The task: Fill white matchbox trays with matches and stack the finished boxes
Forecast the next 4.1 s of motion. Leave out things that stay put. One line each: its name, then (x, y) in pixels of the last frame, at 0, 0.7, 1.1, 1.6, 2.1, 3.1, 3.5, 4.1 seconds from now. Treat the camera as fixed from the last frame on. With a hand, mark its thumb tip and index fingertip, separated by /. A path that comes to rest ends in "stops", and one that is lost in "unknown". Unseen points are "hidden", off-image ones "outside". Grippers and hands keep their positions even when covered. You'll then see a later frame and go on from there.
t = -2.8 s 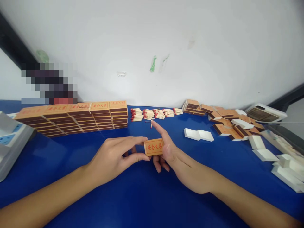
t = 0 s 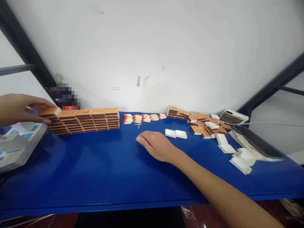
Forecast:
white matchbox tray: (171, 133) (171, 132) (171, 132) (133, 147) (132, 147) (134, 143) (134, 142) (133, 139)
red-tipped matchstick: (139, 126) (139, 126) (139, 126) (139, 126) (139, 127) (132, 144) (129, 139) (129, 139)
red-tipped matchstick: (137, 124) (137, 124) (137, 124) (137, 124) (137, 124) (137, 124) (139, 126) (133, 141)
left hand: (54, 120)/(51, 109) (99, 114)/(101, 109) (129, 144)/(134, 142) (132, 151)/(133, 145) (128, 152)/(129, 145) (131, 147)/(131, 141) (130, 146)/(130, 141) (129, 143)/(130, 138)
right hand: (137, 138)/(138, 143) (156, 121)/(157, 124) (170, 136)/(171, 131) (135, 135)/(135, 135) (143, 127)/(144, 129) (140, 143)/(139, 145) (142, 125)/(143, 127) (140, 130)/(141, 132)

